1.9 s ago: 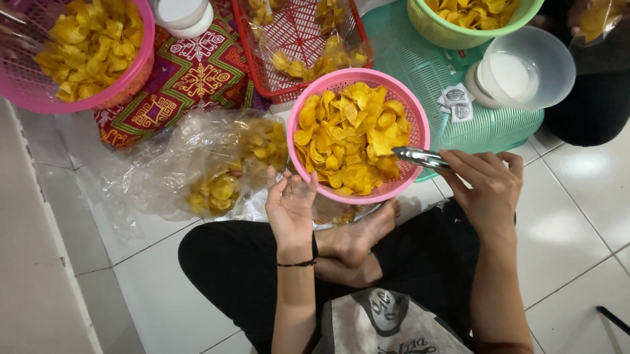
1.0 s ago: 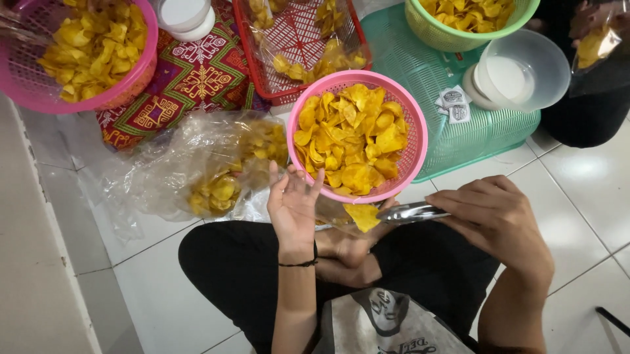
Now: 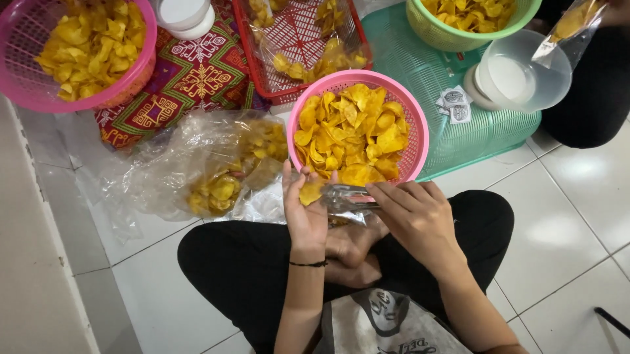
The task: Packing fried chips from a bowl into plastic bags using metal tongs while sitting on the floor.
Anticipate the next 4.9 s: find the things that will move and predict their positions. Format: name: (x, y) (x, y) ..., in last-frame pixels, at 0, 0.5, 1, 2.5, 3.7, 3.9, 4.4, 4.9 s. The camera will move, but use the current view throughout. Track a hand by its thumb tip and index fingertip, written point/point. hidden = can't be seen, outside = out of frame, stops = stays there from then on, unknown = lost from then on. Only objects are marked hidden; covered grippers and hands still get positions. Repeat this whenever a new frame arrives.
metal tongs: (354, 198) (362, 204) (375, 204) (393, 191) (442, 212) (433, 193) (430, 206) (432, 180)
triangular yellow chip: (310, 192) (308, 192) (308, 193) (286, 190) (290, 185) (290, 185) (278, 187) (278, 189)
left hand: (301, 176)/(287, 161) (300, 175)/(291, 161) (299, 176)/(290, 164) (278, 176)/(281, 165) (286, 177)/(288, 163) (290, 177)/(291, 161) (276, 180)/(275, 167) (275, 180)/(275, 168)
right hand: (378, 201)/(369, 186) (389, 203)/(382, 194) (396, 209)/(391, 194) (404, 202)/(400, 183) (457, 229)/(457, 198) (448, 210)/(452, 182) (444, 225)/(440, 196) (433, 200)/(444, 169)

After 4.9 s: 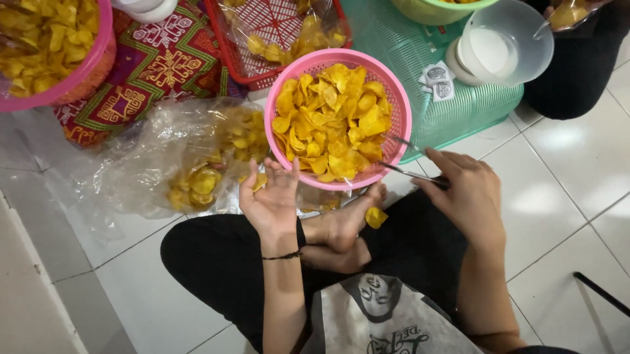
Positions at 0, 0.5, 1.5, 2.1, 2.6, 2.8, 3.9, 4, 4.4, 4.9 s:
metal tongs: (413, 163) (389, 148) (411, 160) (375, 195) (373, 190) (357, 187) (369, 138) (365, 136) (368, 144) (368, 144)
triangular yellow chip: (257, 182) (251, 183) (254, 183) (261, 181) (245, 181) (254, 177) (243, 179) stops
oval yellow chip: hidden hidden (363, 140) (328, 187) (331, 184) (314, 180) (271, 182) stops
left hand: (252, 172)/(252, 160) (247, 174)/(247, 163) (250, 175)/(246, 165) (263, 173)/(258, 163) (256, 174)/(251, 161) (270, 172)/(261, 151) (254, 168)/(251, 153) stops
right hand: (416, 184)/(425, 151) (385, 164)/(392, 137) (420, 174)/(425, 153) (401, 202)/(390, 181) (403, 194)/(390, 174) (384, 190)/(373, 170) (369, 156)/(374, 127) (359, 157)/(369, 121) (428, 147)/(434, 146) (376, 205)/(384, 192)

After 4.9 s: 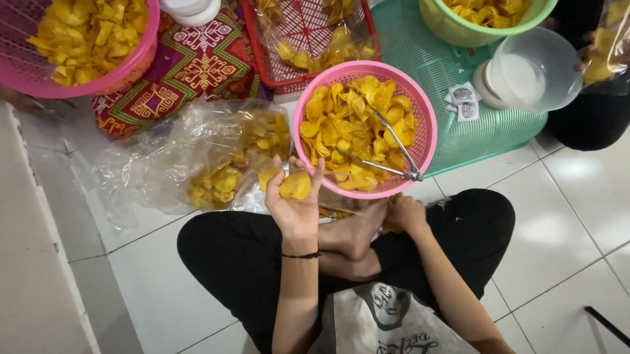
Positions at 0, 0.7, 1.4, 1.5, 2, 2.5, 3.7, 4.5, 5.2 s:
metal tongs: (392, 154) (392, 154) (407, 153) (420, 160) (416, 159) (456, 188) (446, 171) (440, 155) (455, 211)
triangular yellow chip: (268, 179) (266, 179) (265, 180) (264, 180) (267, 178) (273, 172) stops
curled yellow chip: (391, 226) (451, 213) (618, 177) stops
large round yellow chip: hidden hidden hidden hidden (400, 134) (400, 134) (400, 134) (402, 131) (389, 206)
left hand: (280, 170)/(277, 155) (278, 170)/(274, 155) (278, 170)/(274, 156) (277, 170)/(273, 157) (281, 170)/(277, 156) (290, 162)/(284, 153) (294, 166)/(290, 158) (270, 167)/(283, 158) (274, 167)/(283, 155)
right hand: (390, 217)/(400, 205) (464, 192)/(486, 186) (399, 176)/(425, 134) (417, 181)/(433, 150) (424, 175)/(424, 161) (470, 217)/(481, 183) (465, 199)/(474, 169) (458, 168)/(456, 150) (481, 239)/(479, 206)

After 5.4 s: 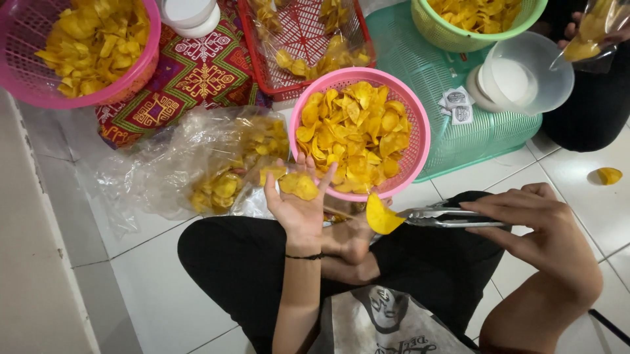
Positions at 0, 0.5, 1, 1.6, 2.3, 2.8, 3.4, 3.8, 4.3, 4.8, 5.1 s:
metal tongs: (451, 216) (433, 210) (425, 209) (430, 220) (428, 213) (400, 208) (409, 212) (422, 219) (406, 214) (403, 206) (397, 212)
triangular yellow chip: (271, 175) (270, 172) (275, 174) (270, 179) (264, 180) (268, 181) (257, 182) (261, 180) (260, 178) (262, 177) (255, 180)
large round yellow chip: (382, 215) (369, 205) (360, 201) (373, 208) (370, 196) (358, 192) (370, 200) (379, 207) (365, 204) (363, 191) (354, 201)
left hand: (270, 173)/(280, 161) (274, 171)/(281, 156) (283, 172)/(288, 157) (280, 178)/(280, 158) (272, 181)/(276, 161) (277, 183)/(284, 161) (273, 177)/(292, 167) (275, 180)/(280, 165) stops
right hand: (478, 242)/(470, 208) (461, 231)/(451, 204) (449, 231)/(441, 204) (461, 243)/(448, 210) (452, 240)/(449, 208) (425, 232)/(419, 201) (440, 235)/(432, 206) (449, 242)/(444, 211) (433, 235)/(426, 206) (428, 228)/(423, 200) (420, 232)/(415, 204)

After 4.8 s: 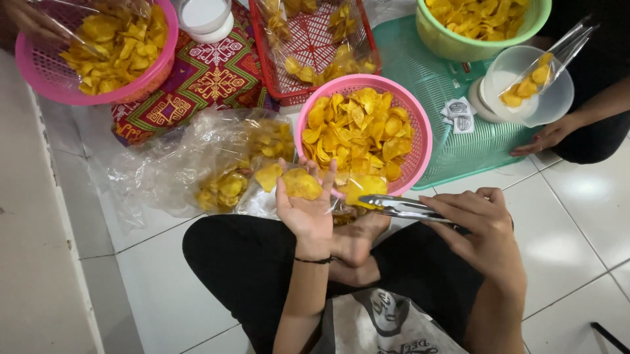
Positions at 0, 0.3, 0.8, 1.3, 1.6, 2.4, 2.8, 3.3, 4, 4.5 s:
metal tongs: (404, 207) (398, 214) (397, 210) (401, 222) (411, 212) (376, 205) (382, 202) (381, 201) (379, 199) (371, 205)
triangular yellow chip: (268, 176) (260, 178) (264, 174) (263, 172) (263, 171) (277, 169) (275, 168) (270, 168) (270, 168) (278, 166)
oval yellow chip: (302, 184) (298, 184) (303, 182) (299, 181) (299, 180) (314, 179) (310, 176) (307, 175) (304, 174) (312, 175)
large round yellow chip: (365, 191) (357, 200) (359, 196) (360, 213) (373, 201) (341, 195) (345, 187) (345, 185) (344, 184) (337, 190)
left hand: (280, 178)/(282, 160) (277, 175)/(285, 162) (287, 173)/(281, 155) (287, 170)/(280, 158) (286, 170)/(280, 156) (301, 169)/(294, 152) (295, 165)/(296, 151) (289, 161)/(300, 151) (259, 180)/(289, 150) (297, 166)/(280, 153)
right hand: (428, 229)/(423, 202) (420, 233)/(416, 205) (420, 230)/(416, 203) (426, 238)/(420, 212) (434, 235)/(431, 205) (404, 217)/(399, 197) (412, 211)/(408, 195) (415, 202)/(406, 196) (411, 202)/(405, 195) (402, 207)/(395, 200)

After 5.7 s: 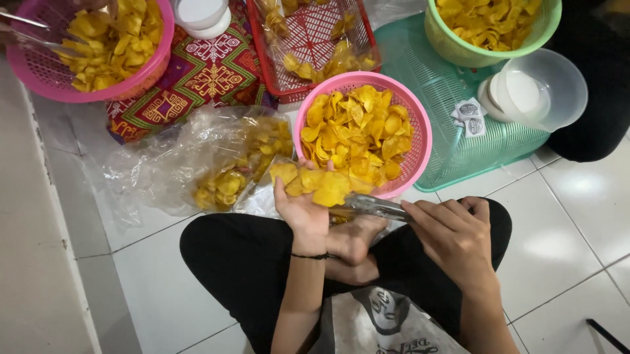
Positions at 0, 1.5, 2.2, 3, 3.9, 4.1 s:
metal tongs: (378, 207) (408, 167) (427, 169) (422, 202) (383, 194) (396, 196)
oval yellow chip: (308, 180) (292, 180) (292, 181) (294, 180) (309, 178) (305, 179)
large round yellow chip: (332, 189) (310, 186) (311, 185) (314, 185) (326, 187) (322, 187)
small yellow chip: hidden hidden hidden (365, 195) (335, 184) (349, 185)
left hand: (278, 175)/(294, 161) (275, 175)/(284, 166) (277, 174)/(284, 166) (281, 176)/(288, 164) (296, 172)/(303, 158) (290, 172)/(296, 159)
right hand: (412, 214)/(404, 201) (410, 183)/(416, 162) (435, 187)/(443, 168) (440, 225)/(442, 198) (401, 210)/(402, 187) (417, 214)/(418, 191)

